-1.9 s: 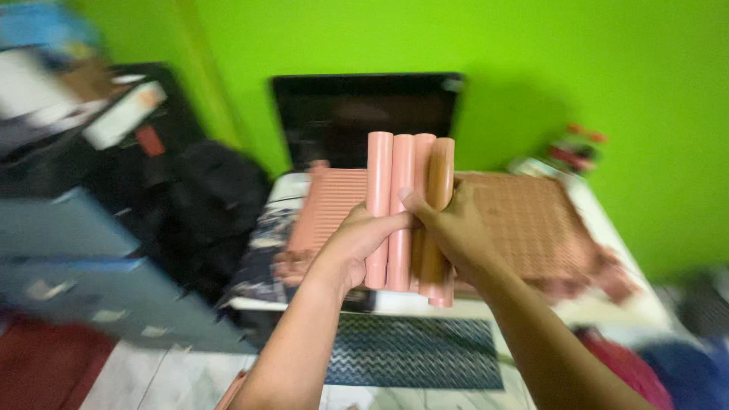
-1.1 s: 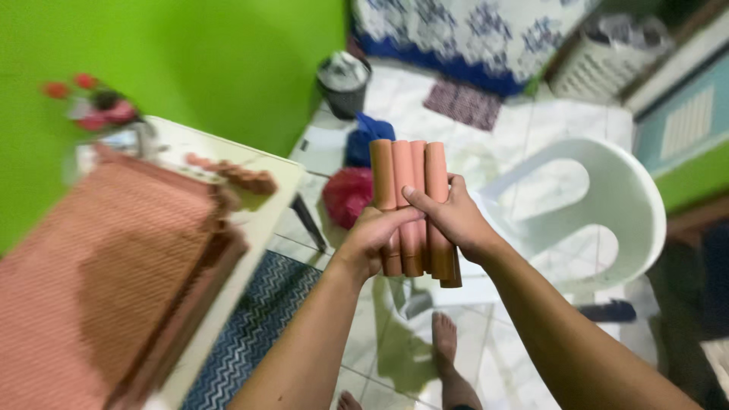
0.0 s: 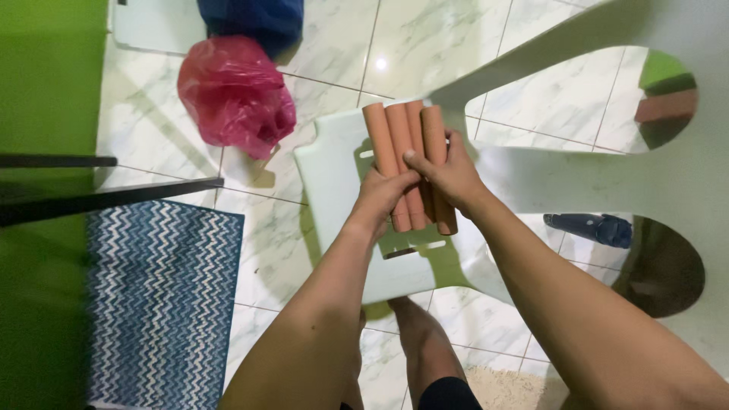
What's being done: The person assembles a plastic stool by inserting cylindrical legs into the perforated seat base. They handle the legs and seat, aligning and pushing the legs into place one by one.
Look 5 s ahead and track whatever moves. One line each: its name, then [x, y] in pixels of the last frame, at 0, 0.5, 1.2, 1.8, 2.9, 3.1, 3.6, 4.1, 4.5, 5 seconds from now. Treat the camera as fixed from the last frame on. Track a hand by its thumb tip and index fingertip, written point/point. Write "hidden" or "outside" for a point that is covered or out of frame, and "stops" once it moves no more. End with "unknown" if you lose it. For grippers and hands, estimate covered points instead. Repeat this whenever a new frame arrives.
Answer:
bundle of pink plastic tubes: [410, 167] [408, 158] [399, 155] [395, 154] outside hidden hidden hidden hidden hidden
left hand: [416, 172]/[411, 158] [417, 173]/[393, 170] [405, 163]/[341, 139] [395, 165]/[336, 148] outside outside outside outside outside outside
right hand: [410, 154]/[437, 133] [416, 144]/[430, 138] [418, 148]/[462, 122] [418, 162]/[441, 119] outside outside outside outside outside outside

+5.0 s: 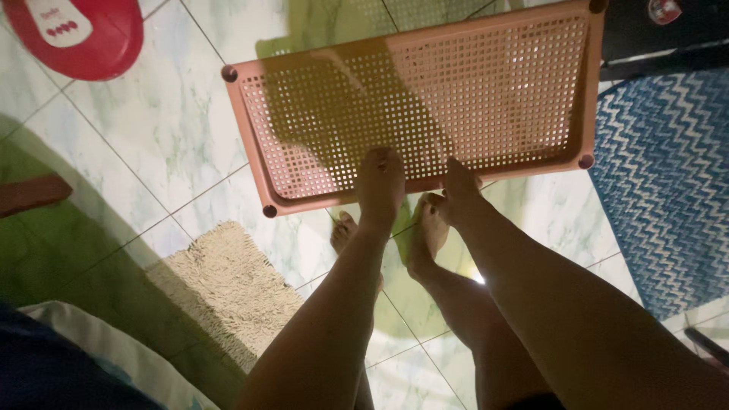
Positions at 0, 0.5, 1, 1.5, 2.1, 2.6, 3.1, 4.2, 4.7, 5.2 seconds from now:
pink perforated seat base with legs: [419, 109] [423, 95] [458, 127] [453, 150] outside hidden hidden outside outside outside
pink cylindrical leg: hidden hidden [253, 87] [157, 229] hidden hidden hidden hidden hidden hidden
left hand: [392, 150]/[392, 150] [407, 155]/[398, 146] [475, 191]/[456, 178] [422, 225]/[417, 188] unknown
right hand: [447, 160]/[456, 176] [449, 161]/[451, 160] [465, 207]/[478, 192] [557, 182]/[514, 179] unknown

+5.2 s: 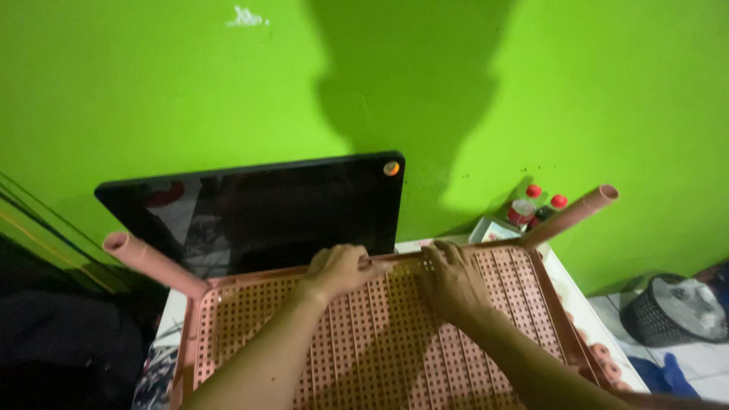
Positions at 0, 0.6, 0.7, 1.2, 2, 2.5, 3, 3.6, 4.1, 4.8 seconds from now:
pink perforated seat base with legs: [382, 339] [391, 363] [389, 358] [397, 368] [402, 369] [395, 379] outside outside outside [376, 397]
left hand: [388, 269]/[361, 271] [390, 309]/[381, 288] [386, 339]/[378, 318] outside/[383, 381] outside/[385, 383] outside/[366, 395] outside outside outside outside
right hand: [420, 271]/[427, 246] [433, 346]/[434, 329] [435, 351]/[439, 327] [444, 396]/[443, 358] [453, 409]/[444, 361] outside/[447, 363] outside outside outside outside

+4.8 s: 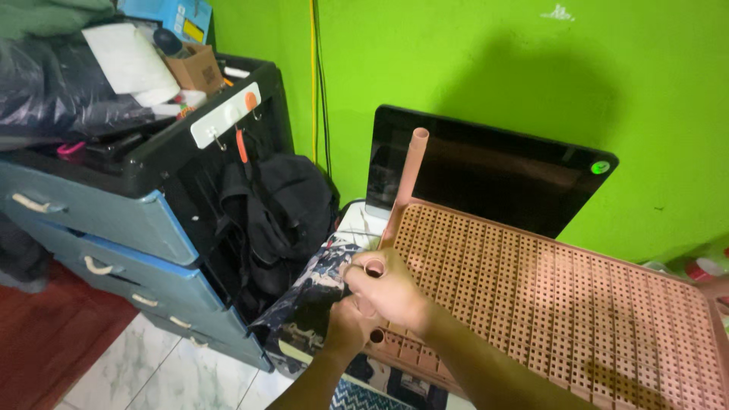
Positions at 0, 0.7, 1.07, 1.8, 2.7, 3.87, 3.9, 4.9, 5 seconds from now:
pink perforated seat base with legs: [541, 307] [544, 310] [546, 308] [547, 312] [539, 314] [539, 324] [540, 324] [537, 328] [534, 322]
pink cylindrical leg: [371, 287] [373, 286] [374, 288] [384, 288] [370, 299] [374, 305] stops
left hand: [384, 306]/[375, 306] [382, 312]/[376, 308] [383, 307]/[378, 308] [385, 310]/[380, 311] [372, 317]/[370, 305] [380, 319]/[377, 314] stops
right hand: [345, 271]/[359, 291] [353, 283]/[372, 291] [348, 270]/[360, 287] [361, 270]/[369, 289] [346, 291]/[358, 291] [345, 302]/[357, 305] [345, 303]/[357, 306] [344, 310]/[354, 315] [343, 308]/[352, 313]

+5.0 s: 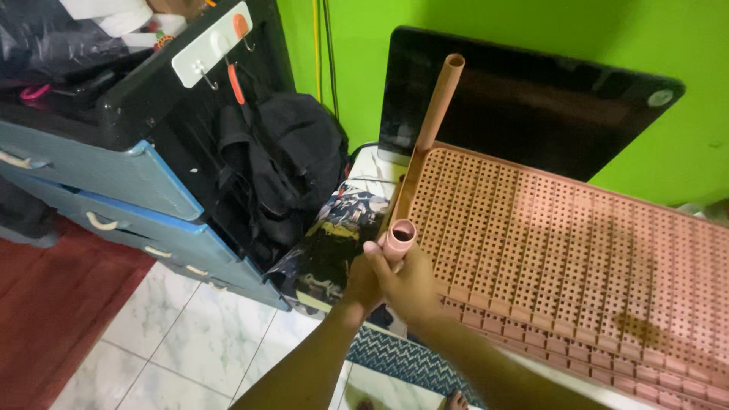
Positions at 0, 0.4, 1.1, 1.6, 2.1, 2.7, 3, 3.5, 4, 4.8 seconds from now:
left hand: [404, 253]/[400, 243] [405, 261]/[397, 248] [402, 261]/[396, 255] [403, 265]/[397, 257] [405, 265]/[400, 257] [404, 262]/[398, 254] [403, 258]/[398, 249] [401, 260]/[396, 249] [405, 255]/[400, 243] [395, 264]/[390, 249]
right hand: [364, 246]/[373, 251] [366, 233]/[373, 247] [367, 243]/[376, 241] [357, 251]/[379, 263] [364, 247]/[377, 250] [364, 265]/[389, 266] [369, 253]/[381, 251] [377, 230]/[380, 253] [365, 236]/[386, 250] [367, 229]/[372, 237]

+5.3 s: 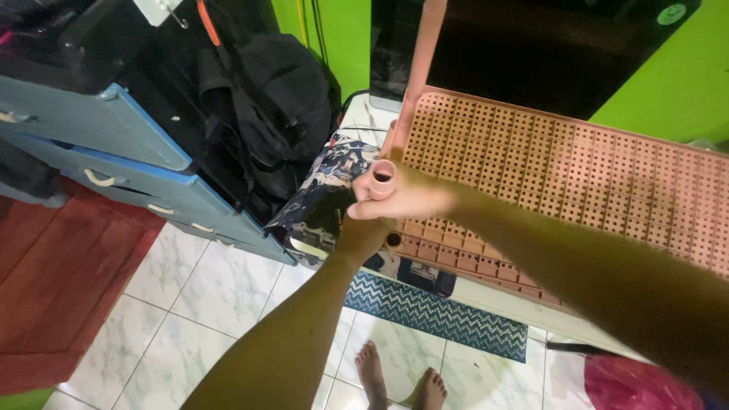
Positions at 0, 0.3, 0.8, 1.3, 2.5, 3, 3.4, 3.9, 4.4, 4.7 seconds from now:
pink perforated seat base with legs: [558, 188] [575, 197] [566, 203] [565, 199] [564, 208] [561, 191] [554, 202] [538, 188] [551, 191] [555, 193]
pink cylindrical leg: [382, 187] [396, 194] [389, 197] [393, 193] [396, 199] [381, 179] [398, 191] [393, 192] stops
left hand: [396, 206]/[391, 193] [403, 215]/[399, 207] [399, 216]/[395, 203] [402, 212]/[397, 195] [400, 219]/[391, 202] [392, 195]/[390, 186] [408, 215]/[401, 192] [402, 229]/[398, 190] [399, 225]/[396, 206] [403, 217]/[390, 185]
right hand: [351, 209]/[371, 207] [368, 183]/[375, 190] [357, 212]/[381, 215] [358, 173]/[372, 199] [359, 200]/[385, 211] [348, 177]/[363, 170] [364, 168]/[383, 185] [366, 175]/[373, 196] [355, 187]/[369, 194] [362, 179]/[374, 187]

